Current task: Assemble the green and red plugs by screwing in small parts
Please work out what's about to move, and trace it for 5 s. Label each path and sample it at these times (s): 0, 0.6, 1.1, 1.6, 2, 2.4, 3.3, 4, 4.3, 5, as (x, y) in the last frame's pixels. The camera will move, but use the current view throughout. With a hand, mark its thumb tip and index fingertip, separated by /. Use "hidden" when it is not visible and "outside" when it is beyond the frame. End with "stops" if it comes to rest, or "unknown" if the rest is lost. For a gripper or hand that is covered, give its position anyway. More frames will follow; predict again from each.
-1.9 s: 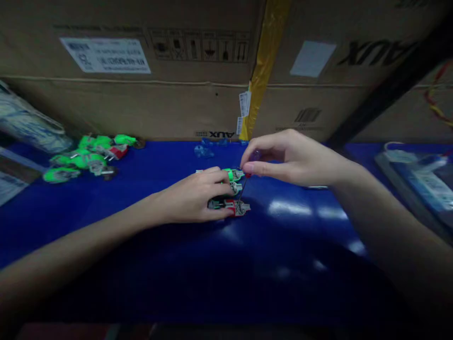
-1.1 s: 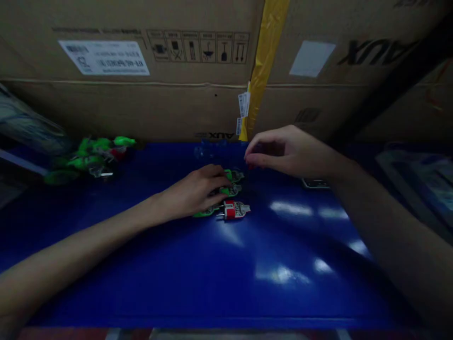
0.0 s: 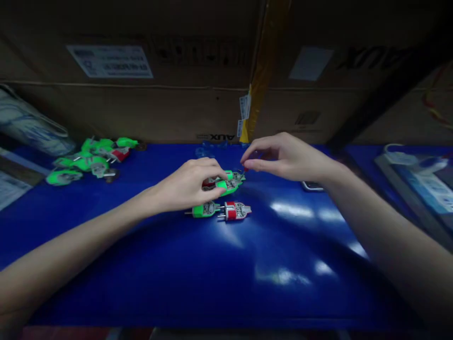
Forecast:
small red-handled screwdriver: (246, 167) (246, 166) (255, 160) (252, 160) (249, 163) (244, 163) (217, 175) (215, 179) stops
left hand: (226, 189)/(228, 184) (225, 194)/(228, 192) (229, 197)/(232, 194) (233, 194)/(234, 187) (232, 190)/(234, 192) (228, 186)/(227, 188) (200, 219)/(206, 213) (199, 219)/(209, 217) stops
right hand: (245, 166)/(241, 167) (246, 167)/(242, 168) (254, 158)/(254, 159) (251, 158)/(253, 156) (248, 161)/(249, 161) (246, 163)/(244, 160) (212, 172)/(216, 171) (211, 179)/(215, 176) stops

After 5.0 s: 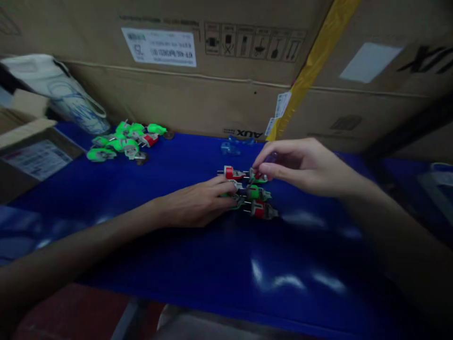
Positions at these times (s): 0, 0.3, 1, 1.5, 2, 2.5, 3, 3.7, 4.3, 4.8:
small red-handled screwdriver: (256, 174) (257, 174) (250, 179) (246, 181) (245, 183) (249, 180) (246, 182) (250, 176) (244, 182) (247, 178)
right hand: (256, 174)/(255, 172) (256, 173)/(254, 171) (253, 179)/(246, 181) (253, 181)/(244, 187) (246, 179)/(249, 183) (253, 179)/(245, 187) (252, 183)/(243, 194) (253, 168)/(252, 174) (250, 184)/(240, 192) (253, 177)/(242, 183)

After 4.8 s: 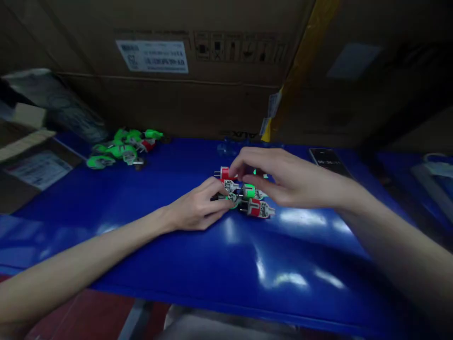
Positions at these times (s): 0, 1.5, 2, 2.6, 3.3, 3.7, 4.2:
right hand: (246, 176)/(235, 183) (244, 172)/(243, 172) (244, 171)/(240, 171) (245, 182)/(236, 189) (246, 178)/(239, 178) (244, 179)/(242, 182) (251, 198)/(225, 211)

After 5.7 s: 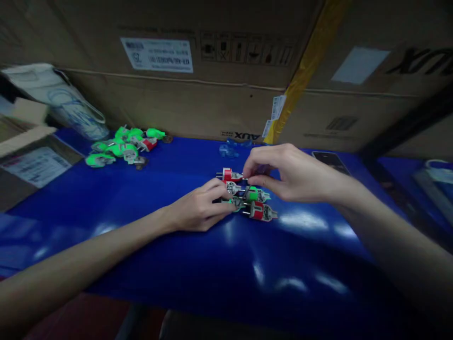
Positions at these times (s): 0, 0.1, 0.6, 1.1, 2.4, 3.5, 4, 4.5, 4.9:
right hand: (250, 179)/(248, 183) (248, 177)/(249, 179) (249, 171)/(247, 175) (247, 178)/(242, 184) (250, 184)/(245, 191) (248, 171)/(247, 177) (249, 176)/(248, 181) (249, 186)/(243, 194) (248, 169)/(249, 174)

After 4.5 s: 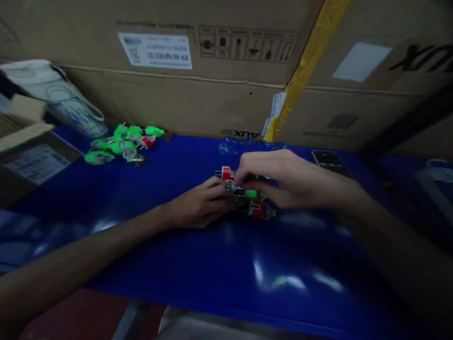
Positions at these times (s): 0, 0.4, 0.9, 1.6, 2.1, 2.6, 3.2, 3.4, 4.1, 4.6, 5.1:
small red-handled screwdriver: (241, 182) (245, 174) (243, 179) (242, 177) (241, 181) (243, 178) (247, 175) (242, 181) (243, 182) (247, 177) (238, 183)
right hand: (247, 184)/(241, 192) (247, 167)/(248, 172) (250, 177)/(244, 182) (250, 174)/(246, 180) (248, 181)/(242, 185) (247, 178)/(242, 182) (252, 172)/(248, 177) (247, 182)/(240, 187) (249, 181)/(240, 188) (254, 174)/(251, 180) (244, 184)/(241, 194)

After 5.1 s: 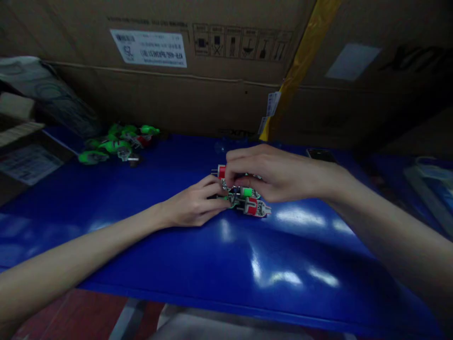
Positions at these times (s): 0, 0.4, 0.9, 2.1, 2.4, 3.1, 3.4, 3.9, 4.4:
small red-handled screwdriver: (233, 181) (243, 174) (237, 180) (240, 176) (241, 174) (268, 169) (272, 174) (279, 171) (280, 187)
left hand: (224, 207)/(233, 207) (225, 208)/(231, 208) (225, 207)/(232, 207) (224, 207)/(231, 206) (225, 207)/(231, 207) (224, 207)/(233, 207) (223, 207)/(236, 203) (227, 185)/(230, 165) (233, 178)/(238, 165)
right hand: (239, 183)/(236, 192) (248, 171)/(244, 176) (243, 181)/(238, 189) (247, 173)/(239, 180) (247, 172)/(244, 177) (269, 166)/(270, 165) (272, 179)/(274, 176) (268, 180)/(273, 187) (264, 187)/(278, 196)

